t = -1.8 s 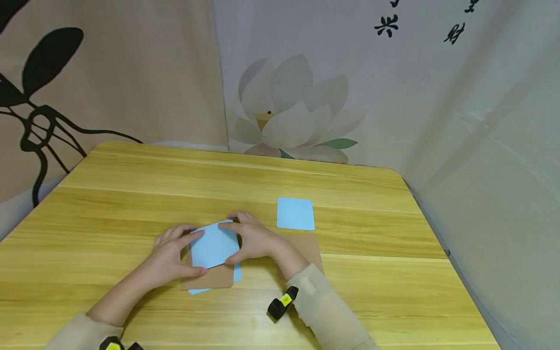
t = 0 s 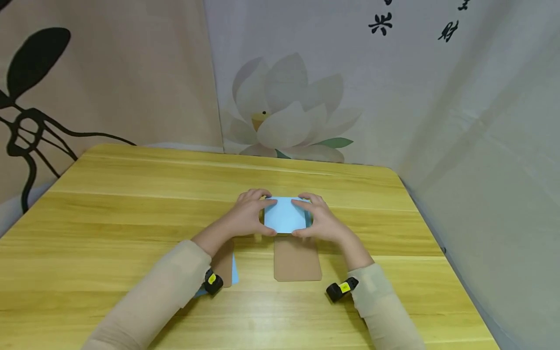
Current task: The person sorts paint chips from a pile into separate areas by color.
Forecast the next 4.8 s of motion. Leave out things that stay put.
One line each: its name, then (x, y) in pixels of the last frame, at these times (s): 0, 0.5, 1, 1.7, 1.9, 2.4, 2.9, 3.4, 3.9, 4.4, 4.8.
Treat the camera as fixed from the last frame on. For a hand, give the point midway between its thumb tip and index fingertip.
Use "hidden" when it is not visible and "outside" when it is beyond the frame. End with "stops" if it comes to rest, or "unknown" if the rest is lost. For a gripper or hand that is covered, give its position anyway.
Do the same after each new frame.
left hand: (272, 216) (280, 213) (280, 215) (276, 214) (272, 214) (254, 221) (224, 234) (212, 248) (204, 266) (200, 270) (199, 270)
right hand: (286, 216) (292, 213) (293, 215) (293, 216) (291, 217) (279, 221) (261, 232) (239, 246) (224, 266) (220, 274) (220, 273)

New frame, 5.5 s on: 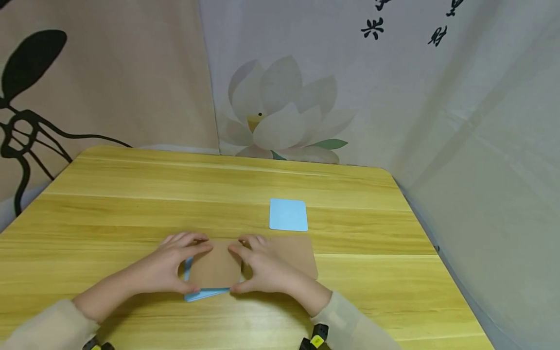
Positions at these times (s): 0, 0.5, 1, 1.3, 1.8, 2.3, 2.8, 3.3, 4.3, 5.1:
brown square paint chip: (215, 263) (243, 256) (269, 253) (281, 254) (294, 255) stops
light blue square paint chip: (208, 291) (208, 291) (208, 291) (208, 291) (208, 291) (208, 291) (208, 291) (208, 291) (208, 291) (211, 272)
left hand: (204, 267) (229, 259) (256, 257) (268, 258) (281, 259) (281, 260) (281, 262) (276, 259) (221, 258) (195, 275)
right hand: (224, 267) (251, 260) (277, 259) (288, 260) (300, 260) (298, 261) (299, 262) (297, 261) (251, 266) (219, 272)

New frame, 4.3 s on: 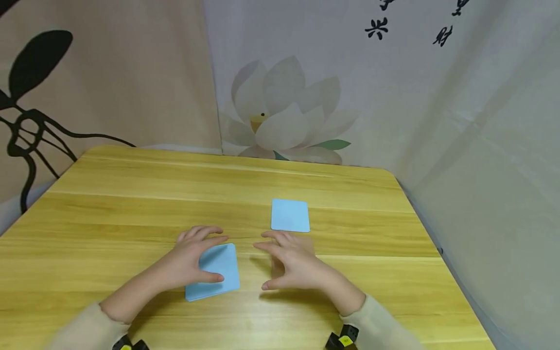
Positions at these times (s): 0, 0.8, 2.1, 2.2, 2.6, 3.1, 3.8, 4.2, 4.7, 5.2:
light blue square paint chip: (213, 271) (213, 271) (211, 267) (213, 265) (227, 254) (252, 240) (276, 221) (289, 214) stops
left hand: (223, 258) (197, 274) (197, 272) (199, 269) (213, 257) (236, 243) (261, 224) (274, 217) (279, 216) (278, 218)
right hand: (253, 266) (220, 271) (222, 270) (224, 267) (237, 258) (260, 244) (283, 225) (294, 217) stops

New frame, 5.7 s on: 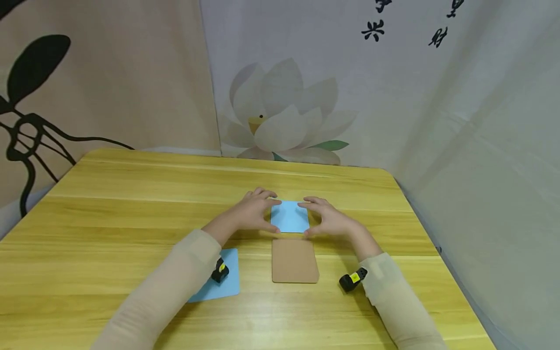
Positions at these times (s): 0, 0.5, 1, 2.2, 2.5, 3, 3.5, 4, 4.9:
light blue square paint chip: (216, 277) (216, 277) (216, 277) (216, 277) (213, 275) (215, 275) (215, 274) (216, 272) (242, 245)
left hand: (276, 216) (259, 217) (234, 237) (200, 275) (197, 279) (196, 278) (197, 277) (199, 276) (226, 247)
right hand: (295, 218) (289, 224) (275, 237) unknown

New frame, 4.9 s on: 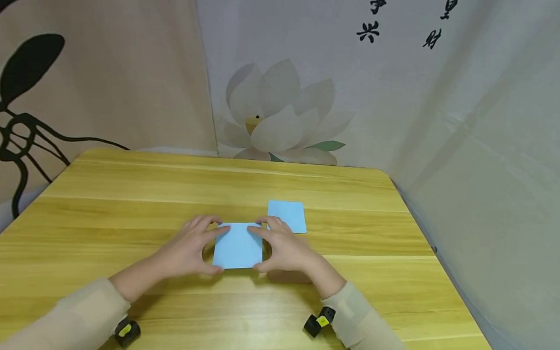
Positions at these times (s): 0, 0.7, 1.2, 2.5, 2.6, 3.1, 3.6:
light blue square paint chip: (238, 245) (266, 223) (277, 217) (287, 215) stops
left hand: (222, 247) (250, 224) (262, 218) (272, 217) stops
right hand: (246, 246) (273, 225) (283, 219) (291, 218) stops

